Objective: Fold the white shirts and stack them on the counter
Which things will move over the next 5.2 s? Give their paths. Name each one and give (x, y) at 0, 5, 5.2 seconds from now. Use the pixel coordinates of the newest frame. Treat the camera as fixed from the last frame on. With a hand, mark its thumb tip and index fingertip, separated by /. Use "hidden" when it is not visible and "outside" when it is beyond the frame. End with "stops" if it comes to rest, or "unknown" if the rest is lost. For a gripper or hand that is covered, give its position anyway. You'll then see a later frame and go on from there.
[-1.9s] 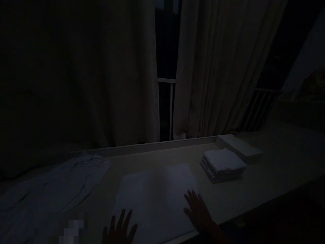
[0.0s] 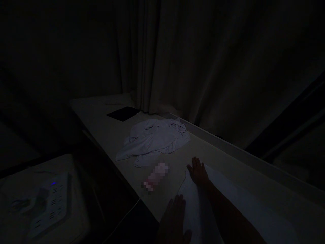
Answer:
white collared shirt: (234, 213) (240, 220) (244, 222)
left hand: (188, 230)/(186, 204) (205, 164)/(202, 162) unknown

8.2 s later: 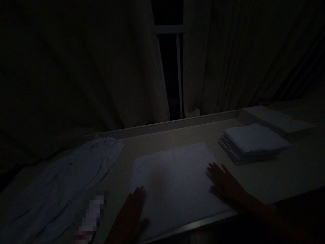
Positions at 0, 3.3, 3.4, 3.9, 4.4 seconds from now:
white collared shirt: (175, 184) (174, 173) (175, 174) (176, 182) (176, 184)
left hand: (145, 217)/(146, 194) (133, 172)/(129, 173) (132, 184)/(127, 184) (129, 225)/(124, 214) (168, 222)/(170, 219)
right hand: (213, 186)/(208, 170) (214, 158)/(215, 155) (220, 167)/(220, 162) (234, 193)/(234, 186) (198, 210)/(196, 207)

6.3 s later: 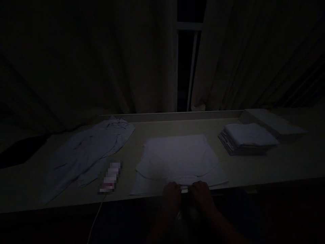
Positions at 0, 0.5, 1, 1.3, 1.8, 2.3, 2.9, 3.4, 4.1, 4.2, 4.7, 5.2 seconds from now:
left hand: (178, 190)/(180, 190) (178, 187)/(181, 187) (177, 199)/(180, 192) (180, 189)/(182, 180) (168, 190)/(176, 179) (167, 170)/(171, 166) (170, 154)/(171, 151) (176, 199)/(176, 199) (185, 175)/(184, 178) (184, 175)/(183, 176) (180, 194)/(178, 195) (172, 196)/(176, 185)
right hand: (190, 193)/(188, 190) (190, 195)/(185, 187) (196, 193)/(194, 189) (190, 190)/(189, 189) (198, 189)/(192, 179) (196, 169)/(193, 167) (193, 154)/(192, 154) (195, 172)/(192, 171) (194, 165)/(192, 164) (194, 165)/(192, 164) (202, 185)/(198, 184) (194, 192)/(189, 184)

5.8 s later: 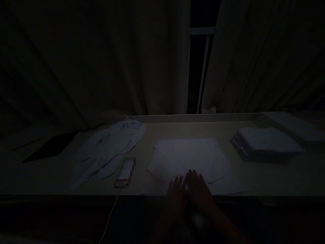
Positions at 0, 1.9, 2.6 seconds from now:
left hand: (187, 197)/(188, 182) (158, 169)/(156, 171) (157, 150)/(155, 151)
right hand: (188, 190)/(187, 175) (185, 185)/(184, 173) (205, 163)/(207, 158)

